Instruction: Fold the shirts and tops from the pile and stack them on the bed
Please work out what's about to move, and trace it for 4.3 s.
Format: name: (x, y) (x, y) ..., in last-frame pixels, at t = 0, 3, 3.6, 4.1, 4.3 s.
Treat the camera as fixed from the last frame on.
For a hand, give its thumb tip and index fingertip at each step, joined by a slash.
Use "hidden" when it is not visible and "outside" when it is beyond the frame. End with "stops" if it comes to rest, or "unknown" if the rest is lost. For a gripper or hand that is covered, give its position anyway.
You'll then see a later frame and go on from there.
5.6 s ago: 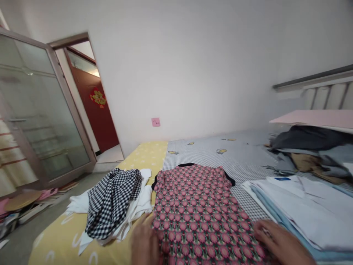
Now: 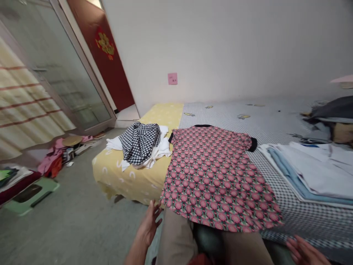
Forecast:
pink floral top with black trim: (214, 168) (222, 171) (220, 172) stops
right hand: (289, 236)/(289, 235) (210, 170)/(209, 167) (197, 197)/(196, 194) (194, 199)/(196, 195) (194, 199)/(198, 199)

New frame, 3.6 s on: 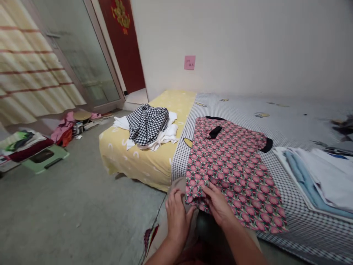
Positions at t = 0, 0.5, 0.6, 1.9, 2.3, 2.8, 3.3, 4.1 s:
pink floral top with black trim: (229, 166) (230, 168) (229, 168) (226, 145) stops
left hand: (188, 206)/(184, 193) (180, 198)/(180, 181) (178, 198)/(182, 182) (200, 143)/(202, 136) (203, 148)/(202, 142) (204, 147)/(201, 140) (201, 145)/(203, 138) (200, 144)/(201, 138)

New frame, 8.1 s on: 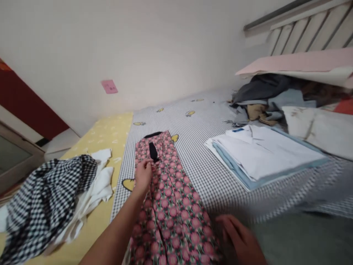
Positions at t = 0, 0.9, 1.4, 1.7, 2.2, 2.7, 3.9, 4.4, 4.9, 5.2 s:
pink floral top with black trim: (165, 193) (167, 187) (167, 182) stops
left hand: (152, 166)/(153, 164) (182, 244)/(178, 258) unknown
right hand: (225, 223)/(217, 228) (204, 240)/(208, 233) (177, 187)/(172, 175) (167, 175)/(171, 166) (177, 176)/(178, 167) (170, 147)/(171, 141) (177, 167)/(175, 160) (214, 235)/(196, 225) (231, 227)/(210, 214) (210, 222)/(187, 226)

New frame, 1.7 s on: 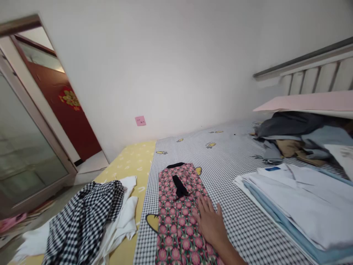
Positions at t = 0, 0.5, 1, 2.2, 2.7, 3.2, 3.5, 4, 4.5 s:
pink floral top with black trim: (182, 217) (182, 217) (182, 217) (182, 217) (182, 217) (182, 217) (182, 217) (190, 223) (191, 217)
right hand: (194, 211)/(197, 199) (204, 215)/(205, 203) (195, 177)/(195, 171) (205, 202)/(201, 193) outside outside outside outside (229, 257)/(220, 245)

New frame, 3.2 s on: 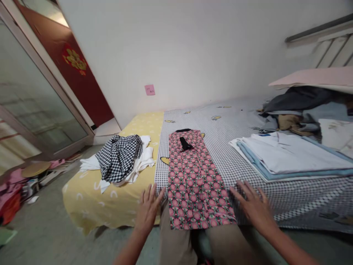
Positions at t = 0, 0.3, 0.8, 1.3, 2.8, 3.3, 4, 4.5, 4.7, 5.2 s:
pink floral top with black trim: (193, 173) (193, 173) (188, 168) (189, 163) (188, 157) (187, 157) (187, 157) (187, 157) (187, 157) (189, 163)
left hand: (153, 201)/(163, 191) (167, 195)/(182, 191) (176, 177)/(179, 180) (179, 186)/(183, 184) (173, 165)/(175, 167) (164, 168)/(161, 161) (174, 169)/(173, 161) (174, 189)/(177, 172) (176, 189)/(177, 173) (174, 190)/(177, 185)
right hand: (244, 201)/(227, 188) (226, 194)/(208, 191) (208, 175)/(207, 180) (213, 172)/(208, 170) (208, 158)/(207, 157) (211, 157)/(215, 150) (201, 163)/(201, 154) (207, 182)/(200, 171) (215, 177)/(203, 169) (225, 185)/(217, 182)

